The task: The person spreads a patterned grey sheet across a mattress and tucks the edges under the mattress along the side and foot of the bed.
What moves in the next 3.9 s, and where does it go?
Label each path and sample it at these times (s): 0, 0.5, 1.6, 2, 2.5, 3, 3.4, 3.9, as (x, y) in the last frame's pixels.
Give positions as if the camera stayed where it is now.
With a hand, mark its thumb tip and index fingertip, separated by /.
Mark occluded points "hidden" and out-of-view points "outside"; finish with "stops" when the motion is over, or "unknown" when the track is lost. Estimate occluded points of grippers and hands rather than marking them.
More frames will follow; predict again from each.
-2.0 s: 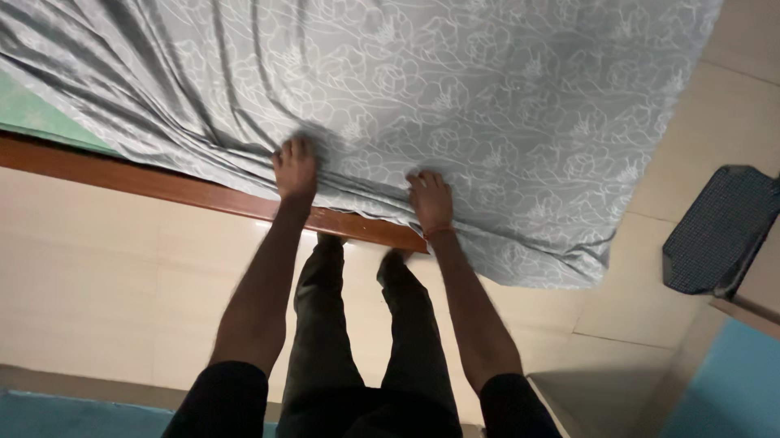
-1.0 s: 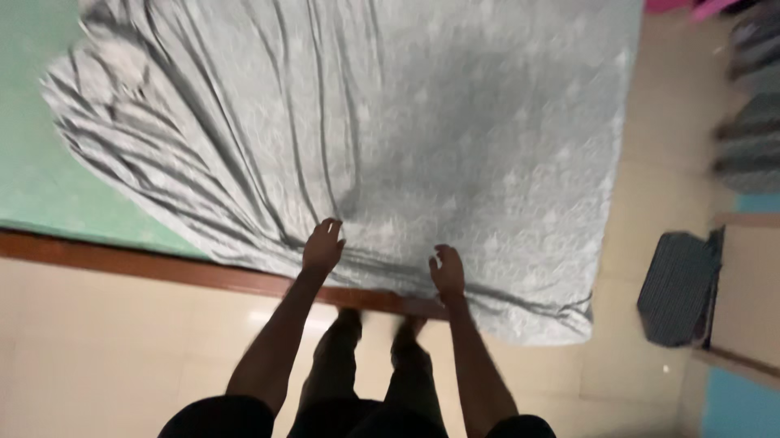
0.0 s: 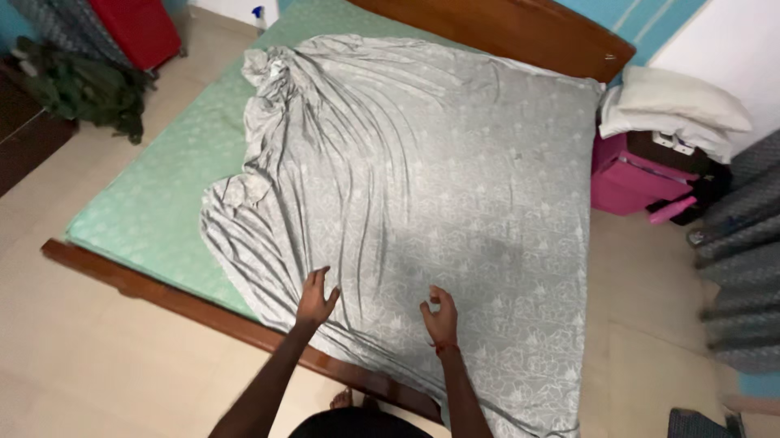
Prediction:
left hand: (338, 288)/(327, 266) (326, 277)/(309, 255) (272, 267)/(254, 245) (253, 268)/(237, 247) (221, 254)/(214, 242) (221, 225)/(207, 209) (208, 217)/(196, 203) (208, 204)/(199, 188)
right hand: (422, 302)/(430, 286) (414, 284)/(424, 263) (353, 267)/(364, 247) (329, 272)/(341, 252) (314, 260)/(326, 238) (326, 233)/(340, 212) (324, 217)/(335, 195) (307, 211)/(320, 190)

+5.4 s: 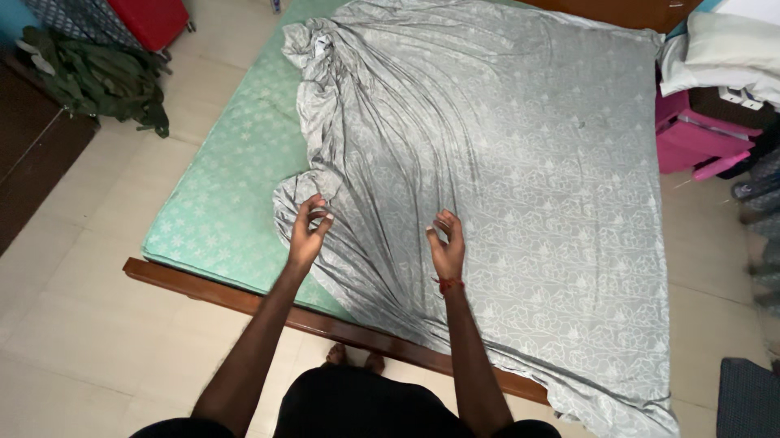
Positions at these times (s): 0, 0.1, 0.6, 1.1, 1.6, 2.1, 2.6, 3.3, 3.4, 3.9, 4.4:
left hand: (330, 221)/(321, 197) (334, 222)/(324, 200) (329, 210)/(324, 193) (292, 194)/(287, 174) (272, 196)/(269, 179) (275, 204)/(272, 185) (285, 212)/(282, 192) (283, 206)/(284, 187) (280, 207)/(280, 188) (293, 234)/(298, 215) (317, 254)/(323, 238)
right hand: (430, 231)/(444, 212) (432, 231)/(446, 214) (421, 226)/(434, 209) (378, 213)/(392, 197) (356, 212)/(370, 197) (360, 215)/(373, 199) (370, 221)/(382, 205) (351, 224)/(364, 211) (348, 226)/(362, 214) (357, 257)/(367, 248) (363, 274)/(371, 267)

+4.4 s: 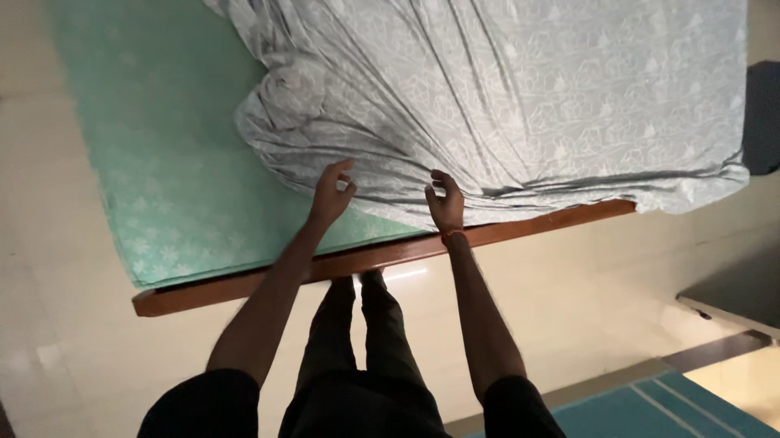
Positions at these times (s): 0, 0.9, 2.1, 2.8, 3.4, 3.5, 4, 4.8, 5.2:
grey patterned bed sheet: (500, 95) (457, 114) (450, 121) (450, 123) (450, 124) (451, 125) (445, 128) (448, 122) (442, 120)
left hand: (352, 186)/(351, 163) (363, 187)/(362, 184) (357, 204)/(357, 192) (350, 197)/(358, 188) (353, 198)/(348, 182) (351, 198)/(350, 183) (349, 187)/(356, 178) (350, 189)/(352, 182) (352, 179)/(357, 171)
right hand: (428, 188)/(433, 174) (435, 198)/(431, 188) (427, 204)/(429, 196) (431, 201)/(428, 199) (422, 209)/(425, 197) (423, 204)/(425, 193) (433, 197)/(429, 191) (422, 199)/(421, 189) (428, 195)/(425, 191)

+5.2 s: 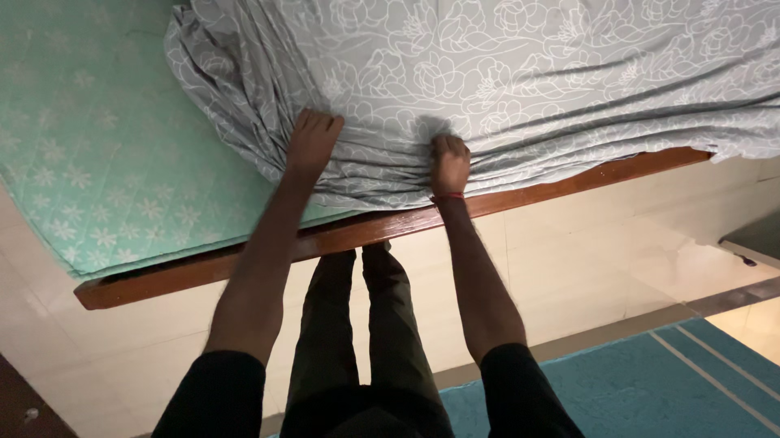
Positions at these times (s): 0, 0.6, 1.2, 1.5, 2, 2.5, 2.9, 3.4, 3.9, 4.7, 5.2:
grey patterned bed sheet: (475, 83) (480, 89) (482, 90) (484, 93) (483, 94) (476, 93) (468, 95) (437, 94) (424, 94) (427, 83) (429, 83)
left hand: (331, 131)/(338, 119) (342, 146)/(340, 135) (359, 163)/(357, 147) (380, 184)/(379, 166) (376, 202)/(370, 196) (354, 180)/(357, 167) (287, 140)/(285, 130) (248, 155)/(246, 152) (252, 168)/(244, 152) (260, 141)/(261, 129) (272, 144)/(266, 130)
right hand: (437, 150)/(433, 144) (439, 161)/(435, 158) (449, 180)/(455, 161) (471, 186)/(474, 171) (471, 171)/(472, 167) (463, 170)/(469, 160) (377, 175)/(377, 156) (376, 164)/(371, 155) (362, 167)/(366, 150) (360, 144)/(356, 138) (358, 156)/(356, 146)

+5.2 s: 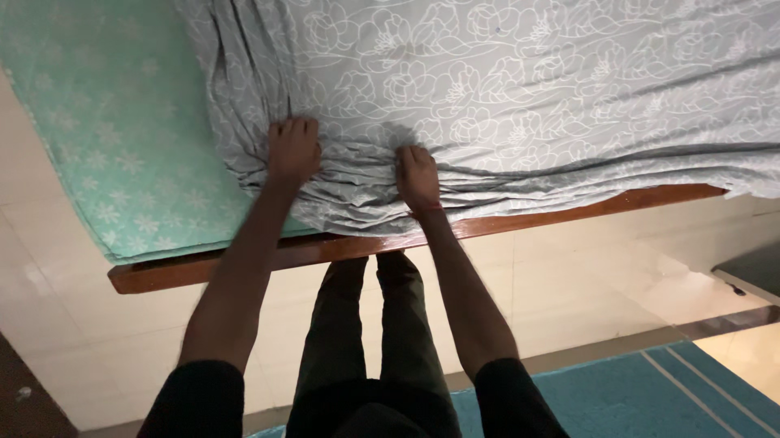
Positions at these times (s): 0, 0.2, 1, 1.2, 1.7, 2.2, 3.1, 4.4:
grey patterned bed sheet: (478, 100) (482, 102) (490, 107) (490, 105) (476, 104) (472, 94) outside outside
left hand: (316, 144)/(312, 131) (349, 172)/(344, 156) (341, 192)/(334, 187) (318, 184)/(322, 172) (284, 163)/(282, 156) (263, 169)/(261, 158) (250, 187)/(226, 158) (140, 263)/(47, 241)
right hand: (400, 163)/(400, 154) (413, 180)/(418, 165) (414, 190)/(415, 188) (412, 186)/(415, 180) (374, 180)/(370, 172) (376, 171)/(371, 168) (378, 165)/(384, 141) (391, 161)/(427, 77)

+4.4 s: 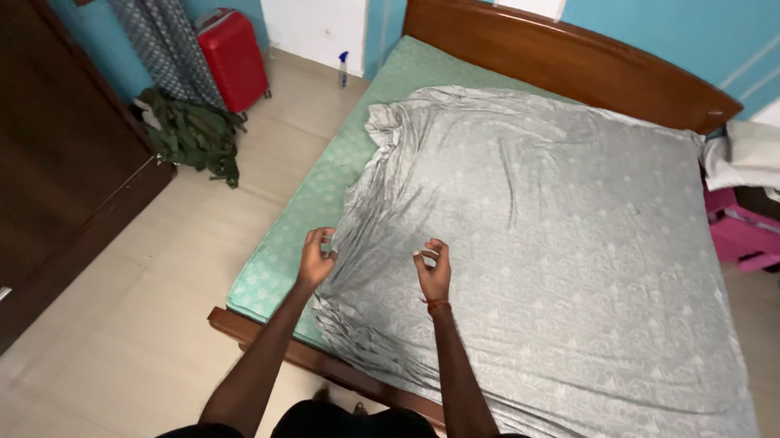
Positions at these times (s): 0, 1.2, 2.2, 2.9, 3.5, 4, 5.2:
left hand: (332, 253)/(332, 232) (266, 252)/(266, 233) (255, 210)/(247, 190) (245, 195)/(236, 176) (224, 173)/(216, 155) (223, 168)/(217, 151) (228, 173)/(224, 157)
right hand: (416, 254)/(431, 241) (345, 255)/(361, 242) (322, 215)/(336, 198) (306, 189)/(319, 171) (281, 168)/(296, 156) (278, 161)/(293, 150) (288, 170)/(300, 156)

